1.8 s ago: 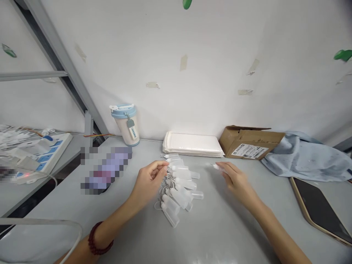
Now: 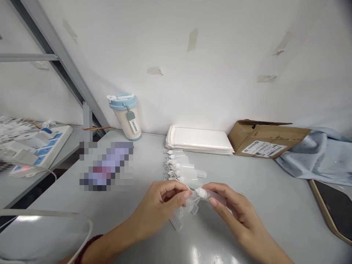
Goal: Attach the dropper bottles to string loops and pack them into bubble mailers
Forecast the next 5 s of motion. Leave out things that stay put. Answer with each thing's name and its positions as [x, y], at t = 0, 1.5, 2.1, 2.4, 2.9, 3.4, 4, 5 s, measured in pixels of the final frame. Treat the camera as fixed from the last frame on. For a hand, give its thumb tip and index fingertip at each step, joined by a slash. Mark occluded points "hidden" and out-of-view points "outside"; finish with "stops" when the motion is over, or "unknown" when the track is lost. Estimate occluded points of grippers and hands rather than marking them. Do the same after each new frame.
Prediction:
translucent dropper bottle: [209, 195] [208, 202] [208, 197] [205, 199] [207, 202] [208, 195] [190, 171] [184, 161]
small attachment loop: [191, 190] [191, 194] [190, 191] [189, 193] [192, 195] [191, 188] [173, 167] hidden
left hand: [190, 192]/[191, 203] [191, 200]/[193, 210] [187, 190]/[189, 196] [190, 196]/[189, 207] [189, 197]/[193, 204] [188, 190]/[191, 193] [173, 164]/[173, 171] [165, 153]/[168, 155]
right hand: [212, 200]/[202, 188] [214, 211]/[203, 198] [212, 205]/[202, 194] [211, 206]/[199, 196] [213, 207]/[200, 197] [214, 204]/[202, 192] [216, 194]/[209, 179] [212, 142]/[209, 145]

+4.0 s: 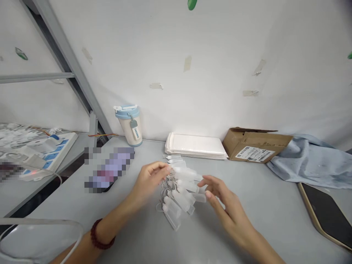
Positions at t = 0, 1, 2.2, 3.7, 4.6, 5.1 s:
translucent dropper bottle: [186, 175] [182, 166] hidden [182, 165] [194, 173] hidden
white bubble mailer: [197, 144] [194, 143] [213, 180] [242, 188] [236, 193] [244, 189]
left hand: [171, 168]/[171, 174] [164, 159]/[167, 160] [183, 165]/[183, 171] [173, 164]/[175, 166] [188, 168]/[188, 171] [168, 160]/[173, 161]
right hand: [209, 194]/[203, 181] [207, 149]/[205, 151] [215, 194]/[214, 174] [224, 182]/[223, 163] [217, 191]/[215, 168] [225, 183]/[231, 163]

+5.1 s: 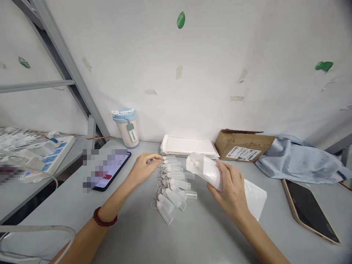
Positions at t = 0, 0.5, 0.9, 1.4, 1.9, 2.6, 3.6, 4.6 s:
white bubble mailer: [227, 182] [226, 181] [224, 183] [221, 185] [212, 189] [221, 180] [214, 187] [214, 186]
left hand: [162, 159]/[166, 161] [164, 167]/[162, 167] [167, 167]/[162, 174] [168, 165]/[167, 171] [179, 175]/[179, 185] [164, 178]/[167, 177] [174, 174]/[183, 175] [177, 183]/[189, 177]
right hand: [213, 179]/[217, 160] [212, 180]/[215, 161] [211, 181]/[212, 163] [206, 185]/[206, 165] [201, 189]/[199, 168] [211, 181]/[213, 162] [203, 190]/[201, 170] [203, 190]/[202, 170]

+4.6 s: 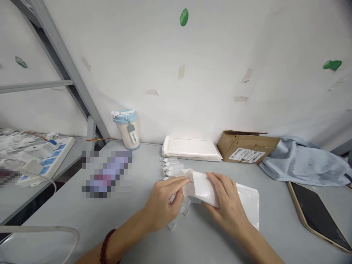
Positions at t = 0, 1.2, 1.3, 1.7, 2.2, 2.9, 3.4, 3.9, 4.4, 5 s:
white bubble mailer: [221, 193] [217, 189] [220, 189] [236, 202] [234, 179] [235, 180] [236, 173] stops
white bubble mailer: [191, 147] [191, 147] [191, 147] [191, 147] [191, 147] [191, 147] [192, 149] [197, 154] [208, 175] [212, 179]
left hand: [180, 188]/[192, 181] [180, 173]/[183, 191] [183, 179]/[188, 185] [189, 186]/[197, 189] [205, 174]/[203, 167] [192, 165]/[195, 166] [185, 151]/[185, 154] [184, 162]/[188, 165] [177, 166]/[176, 162] [181, 174]/[183, 170]
right hand: [207, 195]/[206, 174] [213, 195]/[197, 182] [214, 194]/[197, 181] [214, 190]/[203, 182] [211, 181]/[212, 176] [210, 185]/[210, 177] [209, 187]/[206, 179] [210, 180]/[208, 170] [221, 183]/[216, 186] [217, 190]/[208, 174]

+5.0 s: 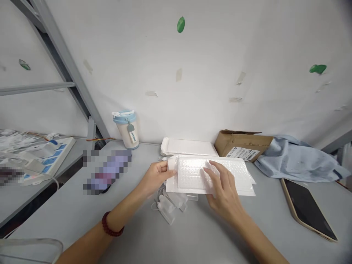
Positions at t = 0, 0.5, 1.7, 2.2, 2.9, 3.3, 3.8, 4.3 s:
white bubble mailer: [208, 175] [214, 190] [227, 186] [225, 192] [226, 187] [225, 187] [220, 189] [224, 185]
translucent dropper bottle: [169, 159] [169, 159] [169, 155] [188, 177] hidden hidden hidden hidden
translucent dropper bottle: hidden hidden [171, 169] [173, 172] [176, 177] [179, 176] [187, 174] hidden
translucent dropper bottle: hidden hidden [173, 167] [173, 167] [173, 167] [173, 167] [176, 172] [178, 176]
left hand: [179, 170]/[181, 167] [183, 180]/[175, 190] [157, 156]/[160, 159] [180, 173]/[187, 176] [171, 178]/[170, 183] [169, 170]/[168, 174] [176, 170]/[176, 173] [169, 176]/[173, 176]
right hand: [213, 186]/[204, 171] [202, 198]/[196, 173] [205, 183]/[202, 168] [205, 186]/[201, 169] [206, 183]/[205, 167] [205, 184]/[204, 168] [204, 187]/[202, 170] [207, 183]/[208, 166]

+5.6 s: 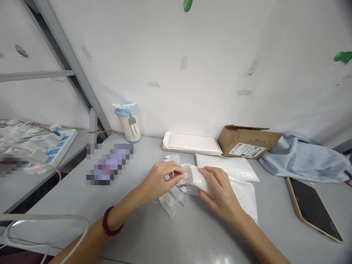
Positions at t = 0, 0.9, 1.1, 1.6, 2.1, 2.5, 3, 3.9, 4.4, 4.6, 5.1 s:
white bubble mailer: [220, 189] [218, 179] [214, 183] [215, 195] [211, 195] [208, 195] [213, 182] [231, 162] [231, 167] stops
left hand: [183, 175]/[186, 179] [168, 161]/[173, 161] [175, 164]/[177, 162] [195, 201]/[185, 218] [179, 172]/[183, 182] [195, 202]/[195, 197] [187, 176]/[186, 189] [207, 161]/[196, 169] [194, 153]/[192, 157] [184, 147]/[186, 146] [182, 145]/[182, 148]
right hand: [202, 187]/[198, 170] [212, 183]/[215, 164] [217, 191]/[228, 171] [214, 186]/[227, 165] unknown

